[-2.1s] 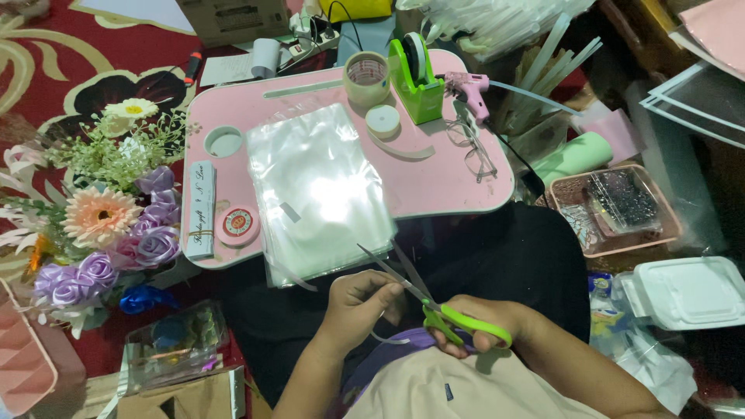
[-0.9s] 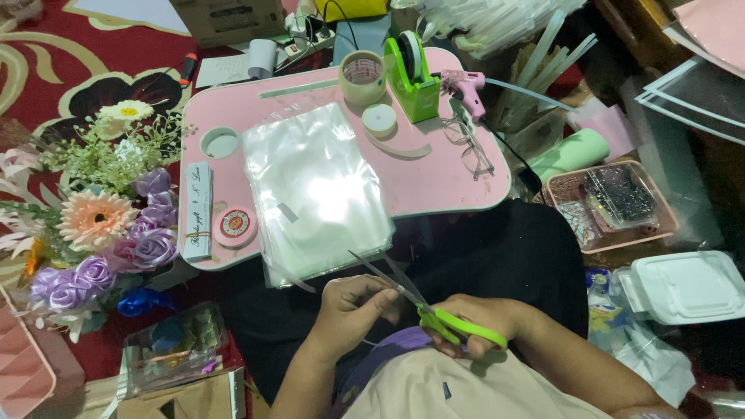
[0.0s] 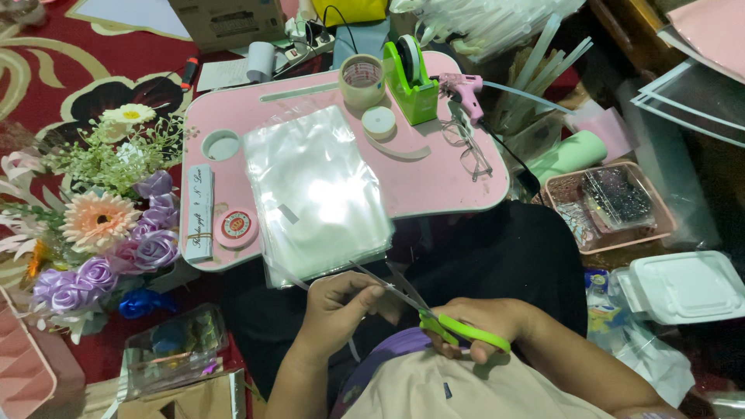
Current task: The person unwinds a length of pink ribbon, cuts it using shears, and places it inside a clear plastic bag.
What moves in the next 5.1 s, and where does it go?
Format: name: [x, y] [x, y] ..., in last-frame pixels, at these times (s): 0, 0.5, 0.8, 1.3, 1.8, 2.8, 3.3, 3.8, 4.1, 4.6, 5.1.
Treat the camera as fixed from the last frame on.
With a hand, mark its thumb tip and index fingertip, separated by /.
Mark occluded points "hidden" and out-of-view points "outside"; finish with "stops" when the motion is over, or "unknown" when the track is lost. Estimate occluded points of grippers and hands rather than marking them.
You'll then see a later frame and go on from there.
green-handled scissors: [427, 315] [425, 315] [425, 315] [422, 310] [427, 280] [425, 183] stops
pink ribbon piece: [353, 339] [372, 314] [398, 303] [402, 302] [354, 311] [343, 317] [352, 317] [357, 315] [359, 316] [362, 318] [353, 319]
pink ribbon piece: hidden hidden hidden hidden hidden [351, 321] [363, 309] [382, 308] [380, 305] [388, 308] [375, 315]
clear plastic bag: hidden hidden hidden hidden hidden hidden hidden hidden [620, 354] [614, 354] [610, 296]
left hand: [384, 289]/[386, 295] [397, 302]/[398, 309] [402, 303]/[404, 310] [400, 304]/[400, 313] [375, 285]/[378, 289] [351, 279]/[355, 279] stops
right hand: [482, 357]/[446, 343] [471, 354]/[453, 342] [481, 355]/[444, 342] [475, 352]/[446, 339] [442, 334]/[441, 311] [448, 204]/[457, 186] [440, 206]/[444, 196] [588, 287]/[597, 265] [577, 309]/[571, 297] [581, 303]/[587, 282] [607, 276]/[604, 230]

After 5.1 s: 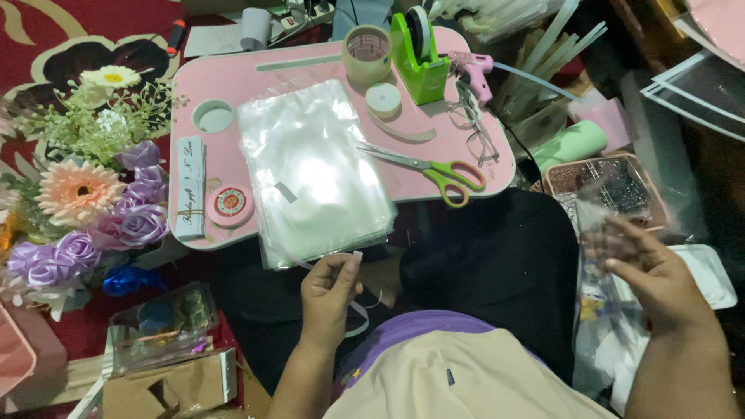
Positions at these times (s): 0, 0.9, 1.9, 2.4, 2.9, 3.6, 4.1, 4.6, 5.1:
pink ribbon piece: [354, 304] [409, 273] [360, 287] [323, 266] [269, 206] [275, 236] [260, 226] [227, 106] [244, 115]
pink ribbon piece: [376, 300] hidden [383, 301] [349, 275] hidden hidden hidden hidden [246, 106]
clear plastic bag: [610, 285] [490, 242] [450, 245] [413, 225] [388, 211] [333, 212] [326, 214] [323, 204] [323, 204]
left hand: [356, 261]/[359, 263] [420, 273]/[432, 247] [361, 250]/[361, 243] [320, 222]/[318, 213] [295, 195]/[271, 170] [280, 201]/[246, 169] [271, 200]/[237, 171] [166, 60]/[198, 63] [223, 113]/[202, 94]
right hand: [608, 266]/[608, 220] [531, 243]/[517, 182] [512, 237]/[503, 182] [501, 189]/[500, 169] [477, 169]/[478, 151] [389, 219]/[387, 197] [318, 233]/[314, 182] stops

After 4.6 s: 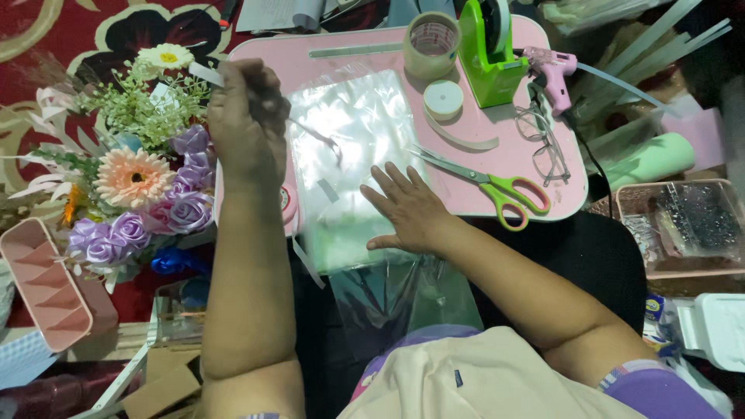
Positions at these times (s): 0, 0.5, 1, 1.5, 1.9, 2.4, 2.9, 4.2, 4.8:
pink ribbon piece: [286, 119] [298, 116] [290, 126] [293, 126] [323, 149] [342, 175] [385, 235] [366, 194] [359, 188]
clear plastic bag: [378, 242] [378, 242] [378, 242] [378, 242] [378, 242] [378, 242] [378, 242] [378, 242] [387, 255]
left hand: [228, 68]/[261, 70] [277, 113]/[258, 92] [283, 139]/[279, 130] [291, 140]/[280, 142] [286, 129]/[276, 120] [343, 154]/[326, 130] [398, 210]/[388, 181] [360, 192]/[349, 179] [356, 189]/[345, 177]
right hand: [368, 246]/[363, 187] [366, 248]/[365, 190] [364, 249]/[362, 191] [366, 250]/[363, 192] [364, 250]/[363, 193] [366, 229]/[368, 187] [385, 218]/[391, 162] [480, 178]/[481, 168] [394, 203]/[392, 180]

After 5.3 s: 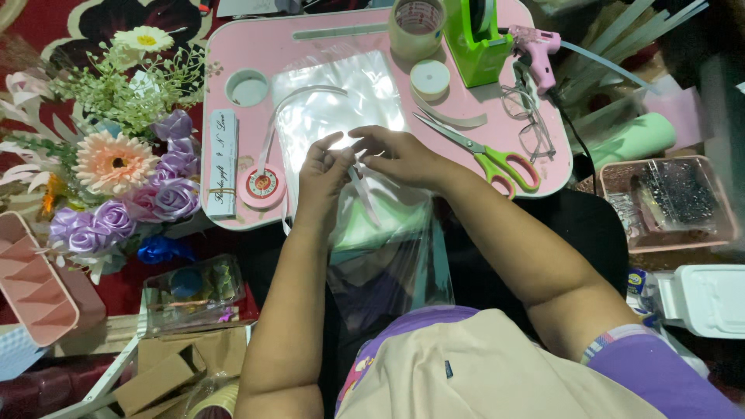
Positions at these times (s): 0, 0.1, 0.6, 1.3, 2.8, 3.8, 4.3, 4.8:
pink ribbon piece: [353, 170] [352, 170] [334, 141] [331, 132] [337, 117] [342, 119] [346, 120] [343, 112]
left hand: [348, 151]/[337, 137] [348, 150]/[336, 134] [331, 142]/[315, 128] [323, 135]/[307, 123] [323, 129]/[318, 111] [361, 197]/[354, 177] [360, 197]/[353, 169] [364, 193]/[354, 163]
right hand: [365, 162]/[347, 134] [359, 170]/[342, 134] [351, 156]/[350, 151] [358, 148]/[359, 141] [362, 154]/[346, 148] [351, 173]/[349, 166] [362, 172]/[348, 161] [368, 143]/[357, 127]

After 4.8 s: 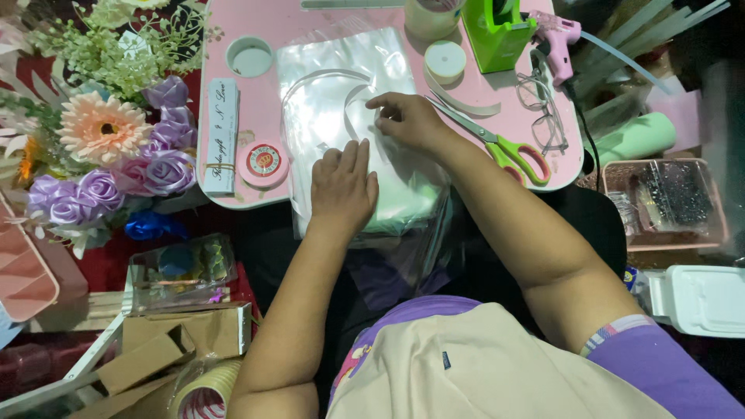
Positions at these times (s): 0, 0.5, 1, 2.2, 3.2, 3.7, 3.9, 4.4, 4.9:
pink ribbon piece: [356, 88] [358, 79] [355, 80] [344, 80] stops
left hand: [374, 175]/[364, 144] [377, 175]/[378, 148] [377, 172]/[377, 143] [379, 171]/[358, 146] [375, 169]/[350, 144] [374, 169]/[351, 145] [374, 169]/[350, 146] [343, 160]/[343, 130] [331, 158]/[327, 114]
right hand: [380, 124]/[369, 105] [378, 114]/[367, 94] [388, 120]/[372, 102] [399, 147]/[381, 137] [400, 147]/[378, 132] [402, 146]/[377, 131] [400, 146]/[378, 134] [400, 145]/[382, 136] [354, 143]/[351, 139]

